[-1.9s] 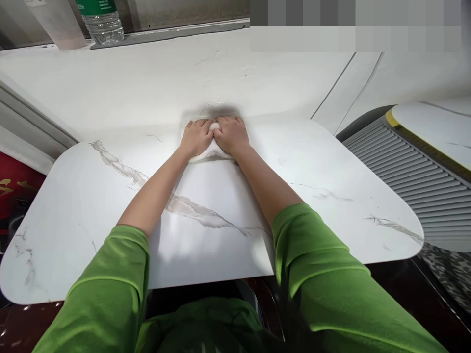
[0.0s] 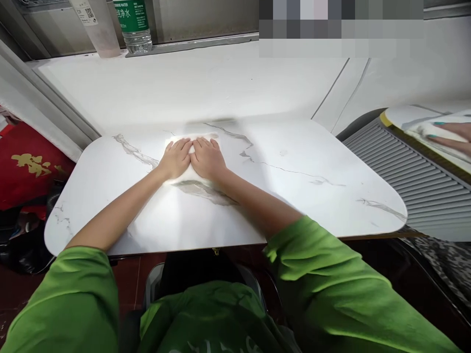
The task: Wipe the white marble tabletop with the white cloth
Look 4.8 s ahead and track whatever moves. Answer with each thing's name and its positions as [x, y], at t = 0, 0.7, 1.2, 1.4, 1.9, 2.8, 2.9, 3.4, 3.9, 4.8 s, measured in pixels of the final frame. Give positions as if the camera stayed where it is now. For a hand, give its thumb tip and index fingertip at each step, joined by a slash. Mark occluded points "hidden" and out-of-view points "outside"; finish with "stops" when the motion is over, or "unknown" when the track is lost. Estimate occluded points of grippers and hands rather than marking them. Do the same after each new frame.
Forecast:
white folded cloth: [192, 160] [190, 137] [188, 161] [181, 181] [161, 220] [154, 150] [155, 147] [156, 141] [155, 156] [110, 214]
left hand: [188, 154]/[194, 144] [188, 132]/[193, 124] [186, 156]/[189, 145] [180, 176]/[184, 162] [159, 217]/[162, 196] [150, 147]/[155, 138] [151, 143]/[155, 135] [152, 137]/[156, 129] [152, 154]/[156, 143] [103, 212]/[110, 190]
right hand: [194, 153]/[192, 144] [194, 130]/[190, 127] [192, 154]/[189, 144] [186, 174]/[183, 161] [163, 217]/[160, 195] [156, 144]/[152, 140] [156, 141]/[153, 136] [158, 135]/[154, 133] [157, 151]/[154, 144] [104, 210]/[105, 190]

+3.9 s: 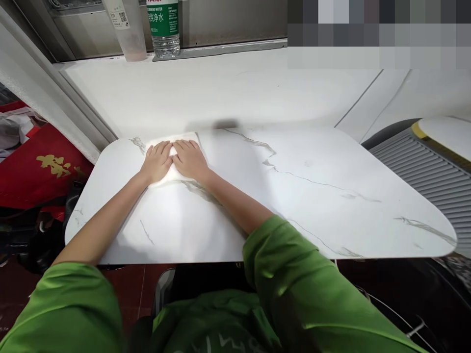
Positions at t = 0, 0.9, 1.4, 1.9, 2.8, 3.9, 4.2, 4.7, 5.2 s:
white folded cloth: [173, 159] [129, 218] [130, 166] [135, 148] [175, 200] [190, 153] [191, 143] [194, 149] [225, 206]
left hand: [170, 157]/[173, 146] [122, 216]/[129, 192] [126, 165]/[131, 153] [132, 146]/[136, 137] [173, 198]/[173, 180] [187, 151]/[189, 140] [189, 140]/[191, 130] [192, 146]/[192, 135] [227, 202]/[225, 182]
right hand: [176, 155]/[172, 147] [124, 214]/[124, 193] [129, 162]/[128, 154] [136, 142]/[134, 140] [177, 198]/[173, 180] [194, 149]/[186, 143] [196, 138]/[188, 134] [198, 145]/[191, 136] [232, 203]/[223, 183]

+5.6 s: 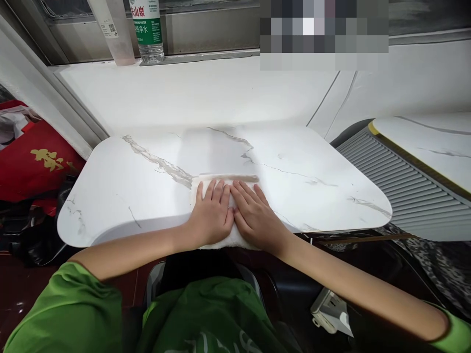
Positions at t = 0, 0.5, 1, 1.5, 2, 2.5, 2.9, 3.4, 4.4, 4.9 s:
white folded cloth: [228, 211] [225, 166] [220, 139] [223, 142] [251, 180] [296, 202] [290, 184] [270, 145] [263, 140] [290, 181]
left hand: [232, 207]/[229, 187] [223, 161]/[223, 149] [218, 133]/[218, 126] [220, 138]/[221, 129] [256, 175]/[251, 161] [304, 203]/[296, 180] [295, 184]/[292, 166] [270, 140]/[271, 131] [267, 135]/[264, 126] [301, 177]/[291, 161]
right hand: [235, 209]/[225, 188] [229, 161]/[221, 150] [223, 133]/[216, 129] [225, 138]/[220, 130] [260, 177]/[249, 162] [309, 201]/[289, 179] [302, 183]/[285, 165] [274, 140]/[265, 133] [270, 135]/[262, 128] [304, 178]/[289, 163]

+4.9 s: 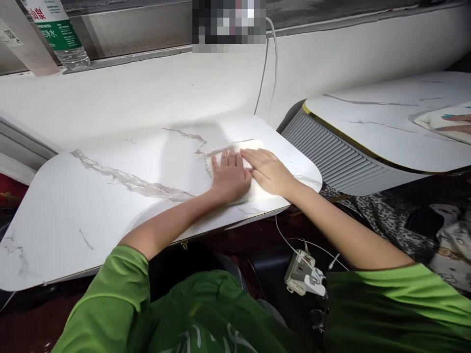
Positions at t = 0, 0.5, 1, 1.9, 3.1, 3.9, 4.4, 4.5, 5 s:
white folded cloth: [240, 172] [282, 186] [266, 157] [239, 124] [222, 193] [203, 144] [200, 133] [199, 135] [192, 166]
left hand: [246, 167]/[238, 153] [290, 182]/[278, 164] [268, 153]/[263, 140] [240, 116]/[240, 111] [226, 189]/[222, 170] [200, 139]/[200, 129] [199, 129]/[198, 121] [198, 130]/[197, 122] [190, 162]/[190, 150]
right hand: [249, 167]/[237, 155] [293, 181]/[274, 165] [273, 152]/[257, 140] [244, 118]/[236, 112] [230, 189]/[221, 171] [206, 138]/[201, 129] [203, 127]/[197, 122] [202, 129]/[196, 123] [194, 161]/[191, 148]

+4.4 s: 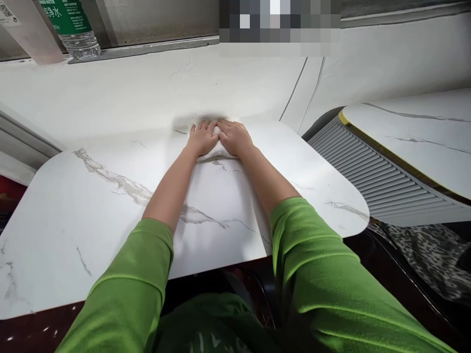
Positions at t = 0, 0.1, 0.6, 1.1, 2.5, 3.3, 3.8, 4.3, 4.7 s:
white folded cloth: [216, 138] [215, 141] [207, 177] [194, 234] [177, 152] [154, 238] [140, 235] [137, 176] [138, 157]
left hand: [215, 134]/[214, 124] [215, 136]/[214, 125] [206, 173]/[206, 158] [192, 230]/[195, 205] [171, 145]/[176, 135] [147, 233]/[153, 210] [129, 230]/[137, 206] [128, 172]/[136, 160] [130, 152]/[137, 143]
right hand: [220, 132]/[213, 125] [220, 134]/[212, 126] [210, 173]/[206, 156] [195, 232]/[192, 204] [175, 148]/[176, 136] [150, 239]/[153, 205] [139, 232]/[134, 207] [136, 173]/[137, 155] [136, 153]/[138, 142]

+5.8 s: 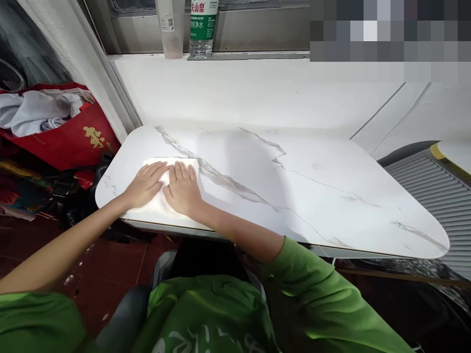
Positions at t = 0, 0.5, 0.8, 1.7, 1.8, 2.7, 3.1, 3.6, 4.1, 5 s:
white folded cloth: [164, 190] [146, 199] [149, 174] [159, 137] [159, 135] [177, 170] [195, 205] [198, 154] [198, 137] [233, 196]
left hand: [162, 181]/[170, 168] [143, 192]/[153, 177] [145, 171]/[154, 160] [157, 132]/[164, 126] [157, 130]/[164, 125] [172, 167]/[178, 156] [193, 199]/[199, 183] [195, 152]/[200, 143] [196, 134]/[201, 127] [234, 190]/[233, 174]
right hand: [166, 184]/[171, 166] [146, 196]/[151, 176] [148, 172]/[153, 157] [160, 131]/[163, 125] [161, 130]/[163, 125] [178, 170]/[178, 156] [195, 205]/[193, 183] [199, 153]/[199, 141] [201, 134]/[200, 125] [236, 193]/[229, 174]

